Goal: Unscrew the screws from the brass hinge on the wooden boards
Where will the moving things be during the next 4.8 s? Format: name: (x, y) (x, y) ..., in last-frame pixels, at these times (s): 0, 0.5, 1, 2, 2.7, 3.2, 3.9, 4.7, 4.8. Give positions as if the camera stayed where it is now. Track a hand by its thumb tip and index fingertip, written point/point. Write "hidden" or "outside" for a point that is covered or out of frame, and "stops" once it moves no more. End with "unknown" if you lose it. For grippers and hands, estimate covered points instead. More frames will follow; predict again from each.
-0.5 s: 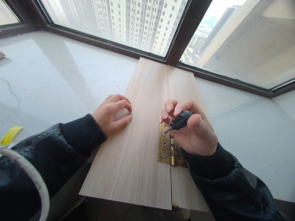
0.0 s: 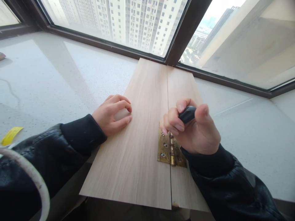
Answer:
black-handled screwdriver: (185, 115) (184, 121) (183, 120) (197, 123) (199, 110) (182, 127) (181, 128) (179, 127) (182, 128)
right hand: (209, 99)/(180, 114) (204, 95)/(178, 113) (206, 109)/(180, 116) (220, 89)/(187, 119) (229, 89)/(192, 110) (164, 130)/(170, 135) (166, 132)/(170, 137) (163, 130)/(168, 134) (163, 131)/(169, 136)

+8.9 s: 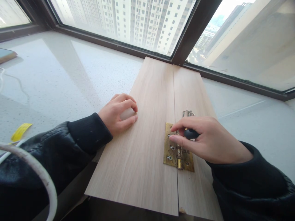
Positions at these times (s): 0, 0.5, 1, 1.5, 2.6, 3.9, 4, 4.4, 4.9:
black-handled screwdriver: (191, 134) (188, 133) (186, 133) (186, 134) (186, 136) (173, 137) (169, 133) (209, 113) (208, 114)
silver screw: (170, 136) (169, 136) (169, 136) (168, 135) (169, 136) (158, 128) (157, 127) (188, 111) (191, 114)
right hand: (171, 135)/(172, 134) (172, 135)/(174, 137) (172, 133)/(175, 138) (173, 133)/(174, 140) (174, 135)/(169, 137) (159, 134)/(155, 127) (159, 131)/(156, 130) (189, 112)/(187, 114) (195, 115)/(191, 117)

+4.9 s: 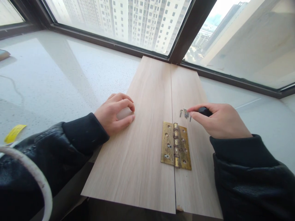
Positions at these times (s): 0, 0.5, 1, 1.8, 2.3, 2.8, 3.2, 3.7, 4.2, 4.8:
black-handled screwdriver: (205, 112) (217, 105) (183, 114) (193, 113) (198, 121) (184, 143) (223, 132) (210, 140) (199, 149) (194, 158)
silver screw: (188, 112) (172, 112) (170, 112) (178, 111) stops
right hand: (192, 113)/(189, 116) (198, 99)/(198, 105) (171, 114)/(171, 116) (186, 115)/(178, 113) (175, 122)/(177, 126) (167, 146)/(173, 150) (219, 124)/(209, 138) (212, 139)/(209, 144) (205, 186)/(192, 168) (217, 176)/(187, 154)

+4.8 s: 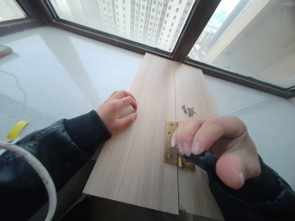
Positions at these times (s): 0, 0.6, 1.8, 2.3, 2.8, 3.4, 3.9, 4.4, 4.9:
black-handled screwdriver: (203, 160) (223, 164) (217, 174) (204, 183) (207, 177) (210, 165) (211, 151) (223, 143) (190, 143)

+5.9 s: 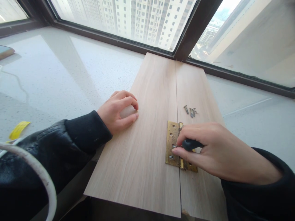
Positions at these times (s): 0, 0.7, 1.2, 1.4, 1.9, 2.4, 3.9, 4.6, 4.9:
black-handled screwdriver: (191, 144) (191, 146) (189, 152) (190, 146) (190, 150) (192, 142) (191, 142) (188, 146) (204, 136)
silver screw: (174, 146) (174, 147) (174, 146) (174, 146) (174, 146) (174, 146) (174, 146) (184, 141) (188, 139)
right hand: (174, 147)/(183, 152) (178, 147)/(175, 150) (183, 151)/(176, 156) (176, 150)/(174, 149) (187, 151)/(178, 157) (176, 143)/(182, 149) (176, 143)/(182, 150) (185, 149)/(177, 152) (194, 136)/(188, 140)

